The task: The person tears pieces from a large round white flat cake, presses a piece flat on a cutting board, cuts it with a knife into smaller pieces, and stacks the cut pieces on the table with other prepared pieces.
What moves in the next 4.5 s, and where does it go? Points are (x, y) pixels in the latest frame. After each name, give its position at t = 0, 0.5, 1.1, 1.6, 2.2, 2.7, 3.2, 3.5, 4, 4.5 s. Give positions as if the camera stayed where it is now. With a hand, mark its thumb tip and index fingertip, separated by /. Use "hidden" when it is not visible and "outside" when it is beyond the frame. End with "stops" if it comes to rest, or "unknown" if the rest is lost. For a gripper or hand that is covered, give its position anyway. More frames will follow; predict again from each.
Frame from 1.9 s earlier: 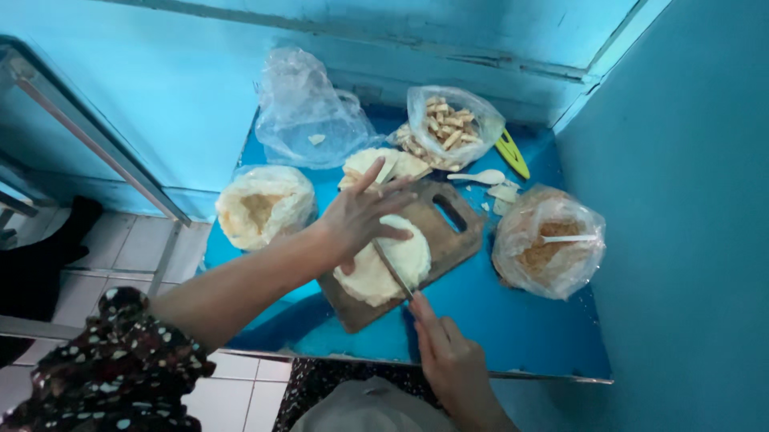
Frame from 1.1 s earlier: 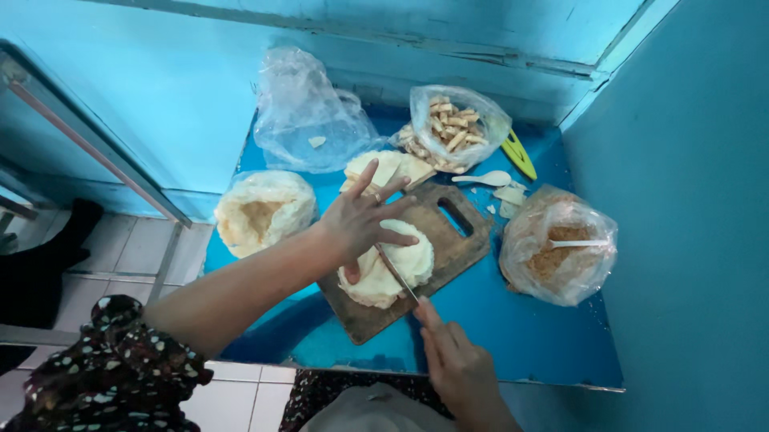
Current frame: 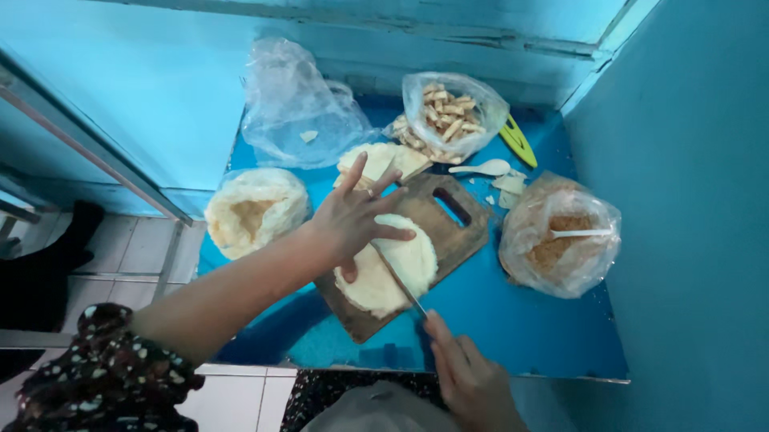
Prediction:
kitchen knife with wooden handle: (416, 302) (399, 292) (409, 306) (417, 325) (419, 324) (381, 293) (432, 319) (413, 311) (385, 272) (407, 310)
right hand: (434, 345)/(431, 311) (424, 336)/(421, 301) (434, 348)/(429, 314) (448, 364)/(446, 330) (458, 370)/(453, 333) (419, 329)/(409, 293) (477, 365)/(469, 322) (444, 347)/(437, 310) (420, 322)/(413, 285) (436, 345)/(429, 308)

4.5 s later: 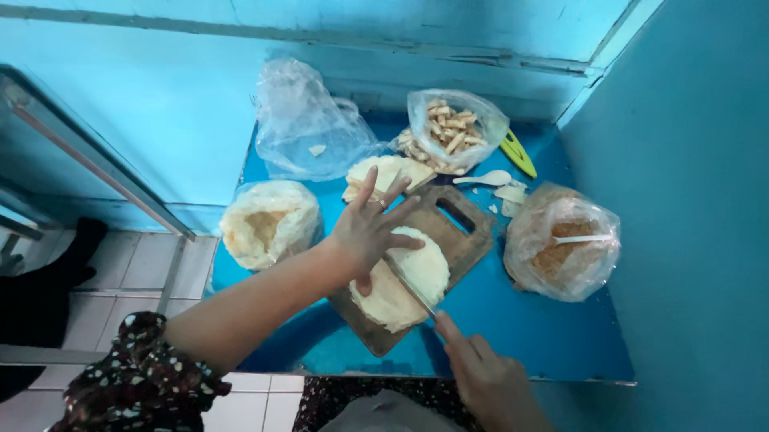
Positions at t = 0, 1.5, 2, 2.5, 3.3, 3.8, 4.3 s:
kitchen knife with wooden handle: (427, 308) (550, 363) (539, 289) (502, 274) (489, 322) stops
white flat cake (stack of thin sheets): (402, 277) (404, 283) (408, 272) (408, 272) (413, 268) (419, 286) (403, 289)
half-round white flat cake piece: hidden (386, 299) (384, 296) (384, 294) (392, 309) (375, 303) (340, 344)
left hand: (357, 294)/(420, 244) (355, 299)/(424, 236) (344, 302)/(332, 263) (375, 289)/(345, 254) (367, 290)/(369, 249) (355, 301)/(340, 251) (338, 350)/(324, 304)
right hand: (446, 350)/(439, 313) (579, 404)/(584, 374) (532, 321)/(540, 284) (497, 317)/(512, 280) (383, 310)/(356, 231) (387, 294)/(362, 220) (402, 271)/(371, 243)

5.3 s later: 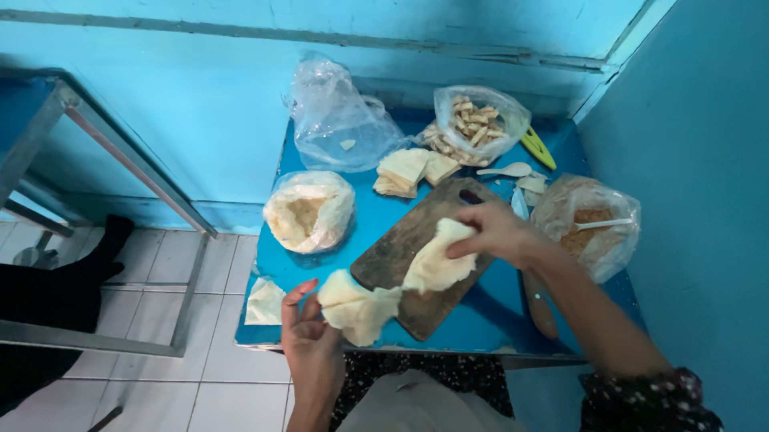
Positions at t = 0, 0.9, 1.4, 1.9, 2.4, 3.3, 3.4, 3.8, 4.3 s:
white flat cake (stack of thin sheets): (441, 258) (429, 266) (432, 258) (460, 244) (460, 244) (435, 264) (435, 263) (437, 259) (439, 257)
half-round white flat cake piece: (356, 307) (302, 305) (313, 302) (404, 270) (410, 240) (433, 252) (434, 252) (435, 254) hidden
left hand: (346, 315)/(312, 281) (298, 313)/(258, 288) (310, 310)/(274, 281) (371, 255)/(360, 212) (365, 257)/(349, 226) (413, 263)/(389, 227) (414, 265)/(392, 230) (410, 271)/(403, 238) (408, 275)/(409, 254)
right hand: (450, 255)/(443, 238) (436, 251)/(434, 235) (449, 230)/(448, 217) (469, 302)/(411, 217) (442, 243)/(436, 197) (457, 236)/(448, 208) (456, 238)/(448, 208) (450, 242)/(448, 211) (438, 222)/(453, 214)

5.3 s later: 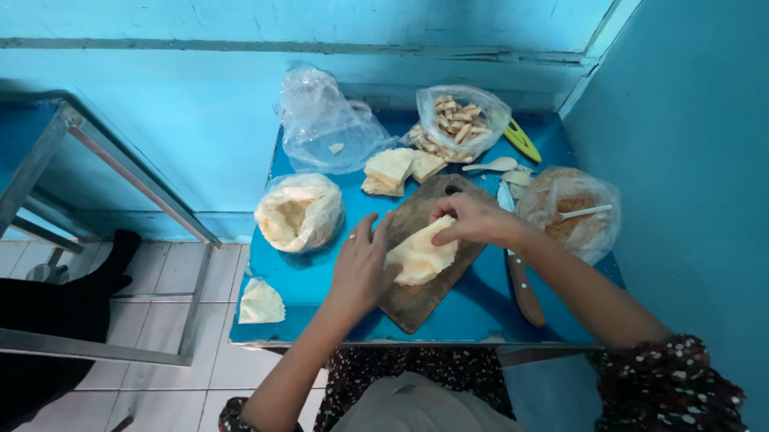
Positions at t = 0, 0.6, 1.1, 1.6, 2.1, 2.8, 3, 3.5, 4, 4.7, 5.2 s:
kitchen knife with wooden handle: (513, 256) (513, 256) (513, 256) (513, 256) (513, 256) (518, 245) (514, 244) (438, 265) (429, 272) (564, 285) (570, 284)
white flat cake (stack of thin sheets): (422, 253) (408, 249) (407, 252) (405, 250) (403, 246) (415, 247) (415, 247) (406, 249) (406, 252) (410, 262) (412, 260)
left hand: (396, 270)/(387, 212) (392, 258)/(398, 242) (394, 275)/(394, 257) (397, 280)/(394, 257) (386, 295)/(395, 262) (394, 268)/(418, 254) (400, 254)/(412, 228) (379, 252)/(379, 235) (372, 255)/(372, 239) (434, 252)/(431, 221) (435, 249)/(429, 229)
right hand: (436, 244)/(434, 228) (430, 231)/(425, 219) (432, 267)/(421, 244) (421, 253)/(417, 246) (438, 292)/(425, 263) (538, 291)/(546, 264) (523, 301)/(545, 267) (469, 327)/(472, 289) (452, 330)/(456, 293) (572, 345)/(590, 316) (568, 338)/(585, 307)

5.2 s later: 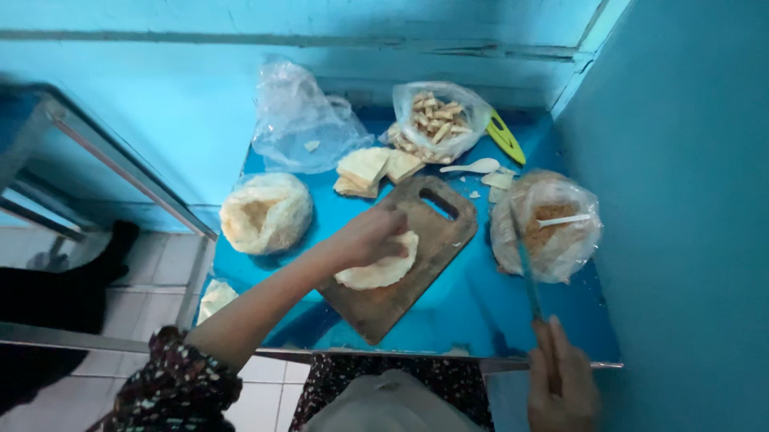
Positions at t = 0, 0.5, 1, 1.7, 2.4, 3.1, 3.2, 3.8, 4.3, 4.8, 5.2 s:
kitchen knife with wooden handle: (533, 300) (499, 272) (498, 278) (506, 281) (487, 284) (413, 295) (416, 298) (422, 304) (486, 264) (507, 275) (508, 280)
white flat cake (stack of thin sheets): (381, 265) (366, 267) (380, 282) (373, 268) (381, 267) (378, 267) (376, 267) (381, 269) (387, 272) (393, 274) (394, 273)
left hand: (405, 255)/(400, 233) (383, 259)/(386, 227) (399, 257)/(407, 230) (345, 309)/(342, 291) (339, 301)/(342, 292) (336, 309)/(342, 289) (328, 312)/(333, 291) (372, 260)/(386, 227) (356, 290)/(334, 285) (369, 303)/(351, 286) (373, 302)/(360, 283)
right hand: (537, 354)/(556, 322) (501, 317)/(513, 284) (510, 320)/(522, 289) (530, 331)/(547, 300) (518, 338)/(527, 308) (462, 344)/(457, 312) (463, 347)/(459, 314) (472, 360)/(466, 332) (524, 318)/(533, 285) (539, 329)/(548, 295) (543, 334)/(550, 302)

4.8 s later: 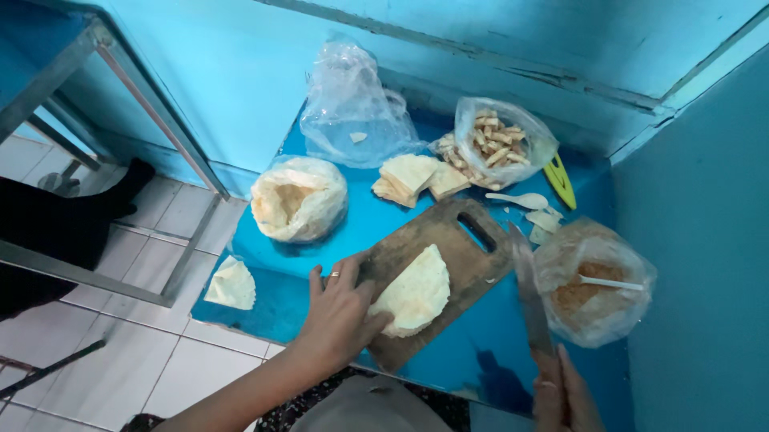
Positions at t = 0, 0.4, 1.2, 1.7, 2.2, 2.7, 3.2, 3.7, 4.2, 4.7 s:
kitchen knife with wooden handle: (537, 326) (540, 335) (538, 331) (503, 335) (503, 335) (503, 335) (503, 335) (503, 335) (503, 335) (513, 311)
white flat cake (stack of thin sheets): (415, 294) (417, 293) (416, 295) (409, 295) (411, 296) (407, 304) (409, 281) (407, 281) (405, 282) (399, 279)
left hand: (387, 321)/(371, 298) (391, 321)/(381, 298) (391, 323)/(385, 295) (369, 329)/(357, 293) (376, 324)/(365, 304) (378, 329)/(367, 244) (388, 288)/(393, 260) (381, 276)/(363, 268) (365, 267)/(363, 252) (382, 246)/(438, 237)
right hand: (548, 384)/(565, 350) (553, 391)/(566, 358) (533, 368)/(550, 339) (502, 334)/(516, 310) (433, 279)/(447, 257) (419, 286)/(407, 248) (439, 264)/(432, 248) (449, 256)/(451, 236) (453, 254)/(454, 239) (519, 365)/(536, 325)

